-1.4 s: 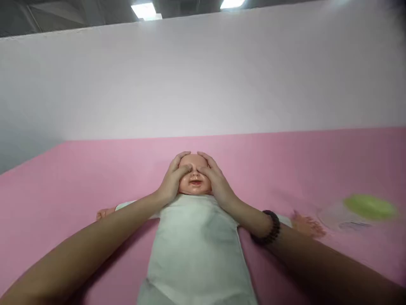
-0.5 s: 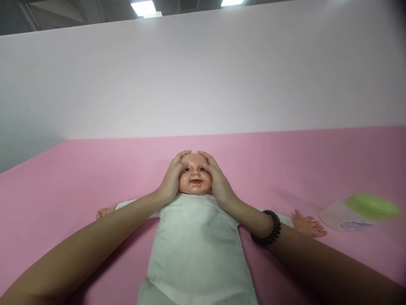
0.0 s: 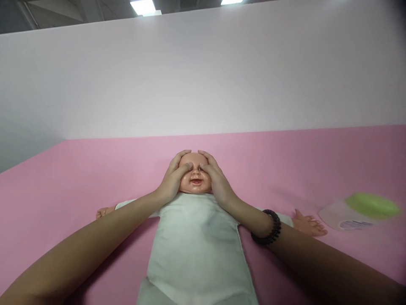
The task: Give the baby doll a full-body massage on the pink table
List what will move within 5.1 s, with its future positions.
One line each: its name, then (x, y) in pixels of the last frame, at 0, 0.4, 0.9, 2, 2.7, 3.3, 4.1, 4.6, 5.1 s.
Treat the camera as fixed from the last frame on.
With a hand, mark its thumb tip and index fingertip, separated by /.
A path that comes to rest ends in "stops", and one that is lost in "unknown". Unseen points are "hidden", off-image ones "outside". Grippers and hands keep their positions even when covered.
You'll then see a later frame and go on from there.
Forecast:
left hand: (190, 162)/(191, 152) (184, 158)/(190, 152) (185, 160)/(190, 152) (192, 164)/(191, 152) (196, 193)/(192, 153) (191, 194)/(191, 151) (196, 197)/(193, 152) (191, 196)/(192, 152) (191, 195)/(191, 150)
right hand: (201, 163)/(198, 152) (201, 162)/(197, 152) (203, 164)/(198, 152) (200, 164)/(197, 152) (190, 180)/(194, 150) (201, 194)/(191, 151) stops

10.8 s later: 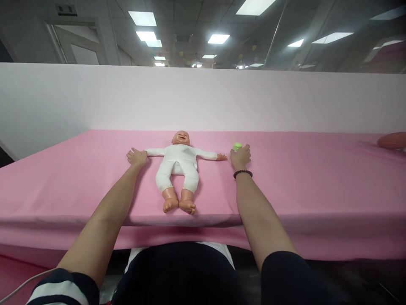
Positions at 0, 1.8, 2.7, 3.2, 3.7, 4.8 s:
small bottle with green cap: (237, 153) (207, 165) (229, 163) (241, 163) stops
left hand: (144, 151)/(135, 148) (183, 144)/(199, 156) (181, 142)/(195, 153) (173, 137)/(191, 138) unknown
right hand: (232, 151)/(245, 146) (196, 139)/(194, 139) (223, 158)/(224, 156) (172, 149)/(171, 135) (165, 156)/(164, 138) (176, 155)/(179, 146)

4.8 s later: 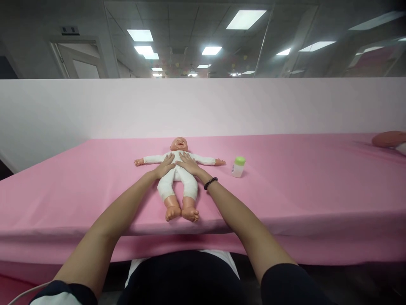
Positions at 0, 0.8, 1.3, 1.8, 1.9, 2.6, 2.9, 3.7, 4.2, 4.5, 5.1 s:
right hand: (175, 161)/(178, 153) (180, 161)/(177, 155) (185, 161)/(180, 159) (179, 162)/(181, 154) (181, 161)/(183, 154) (179, 163)/(178, 156) (184, 160)/(183, 157) (182, 161)/(182, 155) (181, 162)/(177, 158) (179, 162)/(180, 155) (183, 161)/(179, 159)

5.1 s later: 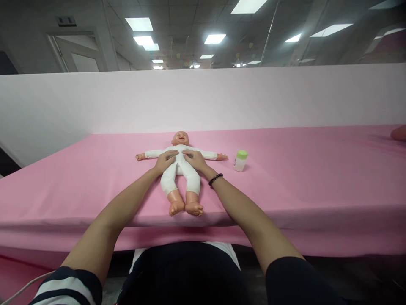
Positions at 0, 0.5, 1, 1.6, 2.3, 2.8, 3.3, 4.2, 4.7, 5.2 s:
left hand: (174, 157)/(179, 153) (177, 160)/(179, 158) (170, 155)/(171, 155) (173, 155)/(174, 150) (147, 160)/(143, 157) (145, 145)/(145, 146) (153, 144)/(151, 144) (167, 151)/(167, 145) (148, 146)/(149, 147) (161, 149)/(159, 144)
right hand: (185, 155)/(180, 153) (181, 156)/(181, 149) (188, 153)/(186, 155) (187, 152)/(187, 148) (216, 158)/(217, 155) (216, 150)/(216, 143) (212, 141)/(216, 135) (192, 149)/(186, 142) unknown

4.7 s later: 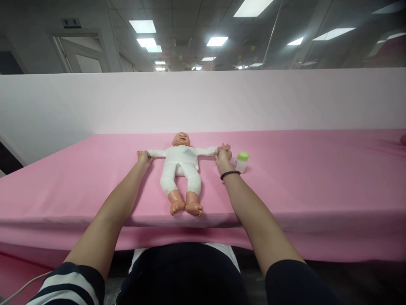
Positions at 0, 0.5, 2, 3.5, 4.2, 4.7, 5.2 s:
left hand: (150, 146)/(150, 147) (162, 149)/(161, 144) (157, 147)/(154, 143) (155, 147)/(153, 144) (170, 154)/(171, 149) unknown

